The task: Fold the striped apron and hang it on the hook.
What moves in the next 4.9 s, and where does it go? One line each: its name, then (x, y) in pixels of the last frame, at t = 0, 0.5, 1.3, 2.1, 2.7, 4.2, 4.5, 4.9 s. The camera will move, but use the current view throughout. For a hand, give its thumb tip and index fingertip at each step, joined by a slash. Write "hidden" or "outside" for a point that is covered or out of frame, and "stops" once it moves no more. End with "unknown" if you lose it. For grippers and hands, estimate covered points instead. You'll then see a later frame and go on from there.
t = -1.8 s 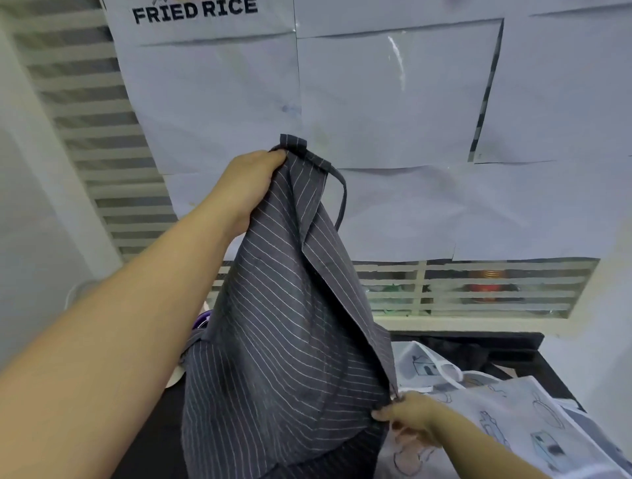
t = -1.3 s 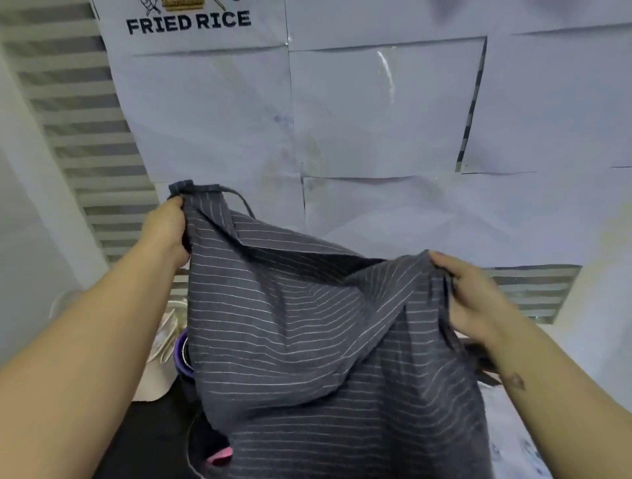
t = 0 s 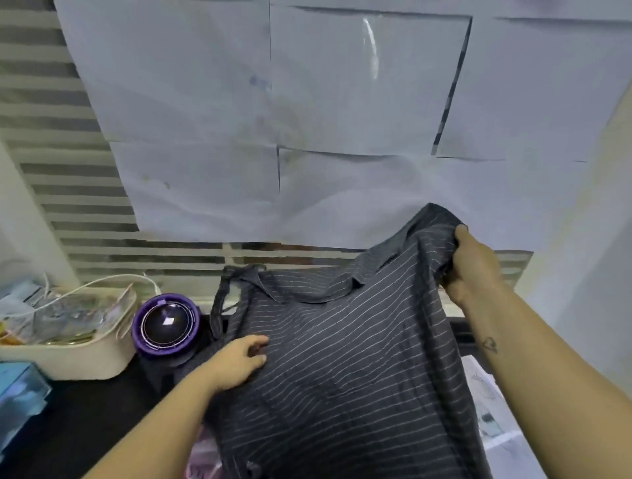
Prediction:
dark gray striped apron: (351, 370) (349, 420) (352, 417) (302, 321) (276, 335) (358, 297) (337, 323) (346, 304)
left hand: (264, 357)/(267, 339) (239, 393)/(255, 365) (248, 400)/(255, 387) (132, 163)/(137, 170) (232, 114)/(221, 117) (126, 196)/(150, 186) (192, 125)/(201, 118) (325, 101)/(321, 90)
right hand: (453, 227)/(441, 235) (462, 353)/(474, 334) (491, 333)/(471, 310) (496, 274)/(479, 281) (348, 304)/(343, 298) (534, 285)/(528, 282) (441, 320)/(453, 299) (329, 165)/(328, 182)

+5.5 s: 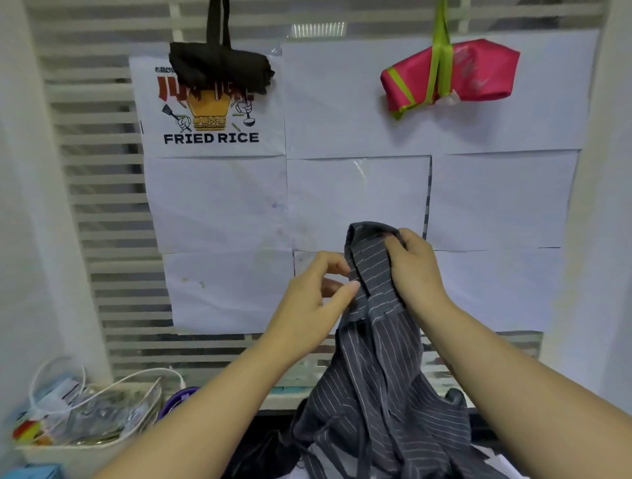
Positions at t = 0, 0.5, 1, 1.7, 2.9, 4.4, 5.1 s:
dark gray striped apron: (380, 380) (387, 378) (360, 323) (331, 306) (349, 384) (343, 470) outside
left hand: (359, 281)/(357, 271) (399, 307)/(385, 303) (313, 167)/(317, 165) (192, 114)/(200, 101) (207, 262)/(215, 255) (167, 396)/(167, 382) outside
right hand: (387, 232)/(376, 245) (399, 230)/(392, 242) (367, 286)/(362, 274) (402, 280)/(412, 283) (452, 358)/(456, 355) (399, 382)/(399, 383) outside

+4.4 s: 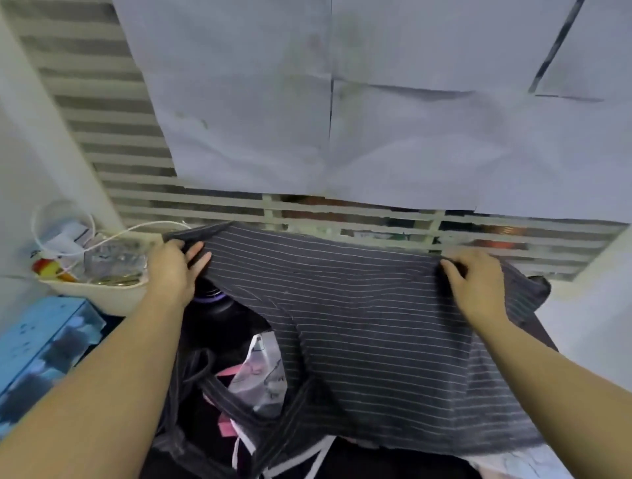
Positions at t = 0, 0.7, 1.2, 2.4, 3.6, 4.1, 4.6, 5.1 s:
dark gray striped apron: (370, 336) (369, 354) (368, 366) (376, 366) (391, 358) (385, 360) (399, 346) (387, 378)
left hand: (178, 250)/(177, 236) (306, 368)/(303, 381) (290, 407)/(279, 399) (367, 287)/(361, 272) (388, 287)/(373, 287) (392, 297)/(386, 285) (305, 260)/(312, 258) (281, 377)/(314, 352)
right hand: (446, 261)/(443, 262) (371, 466)/(339, 394) (370, 466)/(354, 448) (471, 283)/(476, 282) (503, 295)/(505, 306) (425, 306)/(408, 272) (485, 279)/(479, 279) (538, 408)/(515, 395)

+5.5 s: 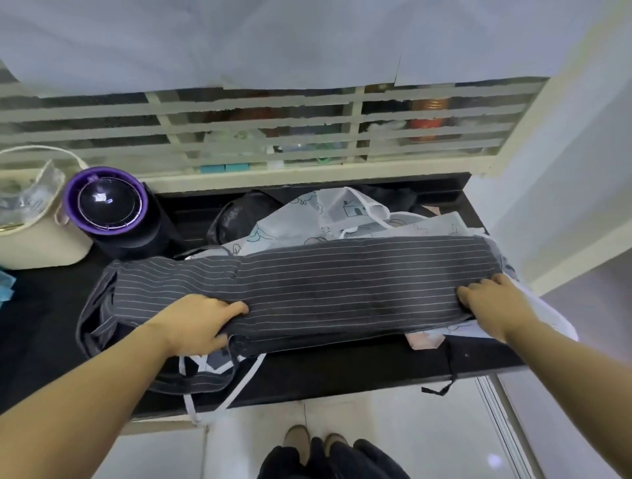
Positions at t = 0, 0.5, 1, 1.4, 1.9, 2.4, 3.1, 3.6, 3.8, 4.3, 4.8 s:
dark gray striped apron: (316, 294) (303, 294) (287, 214) (310, 240) (292, 263) (286, 263) (278, 273) (281, 264) (273, 271) (235, 290) (253, 284)
left hand: (237, 326)/(254, 306) (269, 274)/(274, 251) (202, 206)/(194, 197) (176, 305)/(183, 287) (230, 265)/(215, 265) (243, 273)/(247, 274) (246, 255)/(243, 251) (167, 190)/(166, 179) (166, 217)/(164, 200) (124, 266)/(142, 275) (14, 276)/outside
right hand: (476, 302)/(462, 299) (386, 261)/(369, 228) (416, 175)/(416, 173) (411, 264)/(408, 242) (359, 259)/(354, 256) (352, 262)/(347, 260) (285, 287)/(277, 254) (290, 299)/(270, 261) (267, 291)/(271, 252) (163, 272)/(165, 227) (206, 244)/(191, 239)

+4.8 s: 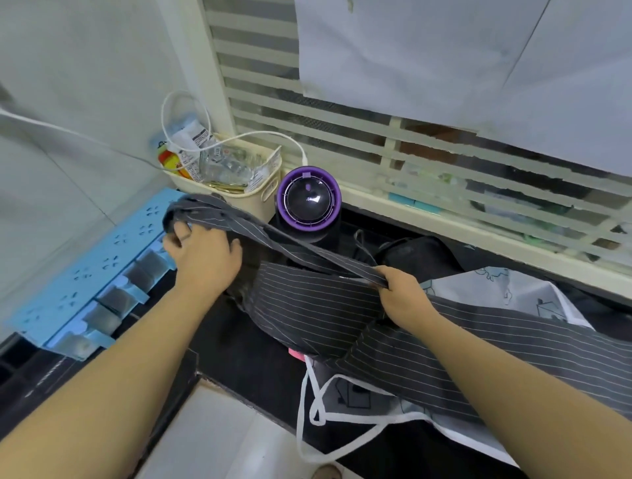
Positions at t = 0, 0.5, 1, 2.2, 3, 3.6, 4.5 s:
dark gray striped apron: (415, 351) (415, 346) (438, 356) (458, 359) (424, 344) (411, 347) (378, 355)
left hand: (230, 239)/(211, 240) (229, 261)/(226, 256) (380, 333)/(383, 303) (588, 424)/(585, 372) (399, 322)/(406, 315) (376, 331)/(362, 286) (336, 317)/(341, 333)
right hand: (380, 281)/(364, 267) (418, 240)/(418, 226) (611, 250)/(617, 228) outside (449, 393)/(445, 331) (490, 360)/(489, 350) (381, 338)/(396, 297)

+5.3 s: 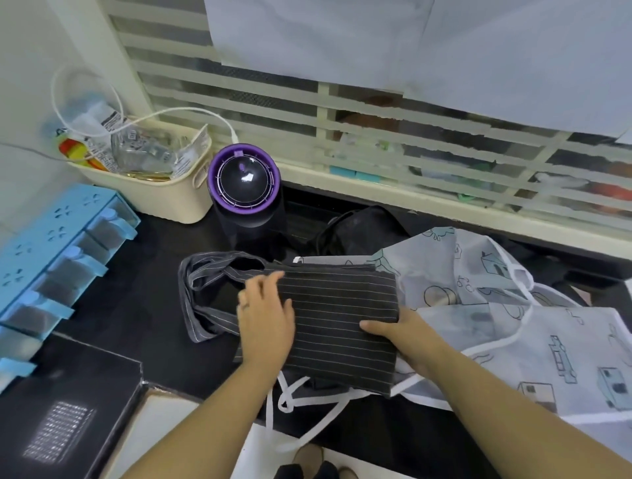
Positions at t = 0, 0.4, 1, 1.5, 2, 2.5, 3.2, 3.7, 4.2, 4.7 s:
dark gray striped apron: (326, 324) (350, 322) (324, 326) (310, 325) (320, 307) (441, 226) (523, 201) (500, 228) (493, 235) (516, 196)
left hand: (287, 297)/(277, 270) (358, 304)/(365, 284) (318, 294)/(322, 297) (284, 310)/(267, 290) (233, 291)/(225, 275) (362, 241)/(363, 244) (361, 155)/(370, 98) (487, 211)/(478, 120) (540, 207)/(568, 136) (414, 174)/(416, 194)
right hand: (355, 324)/(363, 311) (381, 316)/(382, 306) (339, 322)/(339, 290) (313, 334)/(334, 298) (316, 314)/(323, 304) (465, 251)/(434, 198) (529, 209)/(546, 204) (516, 240)/(522, 239) (499, 237)/(505, 237) (539, 200)/(550, 198)

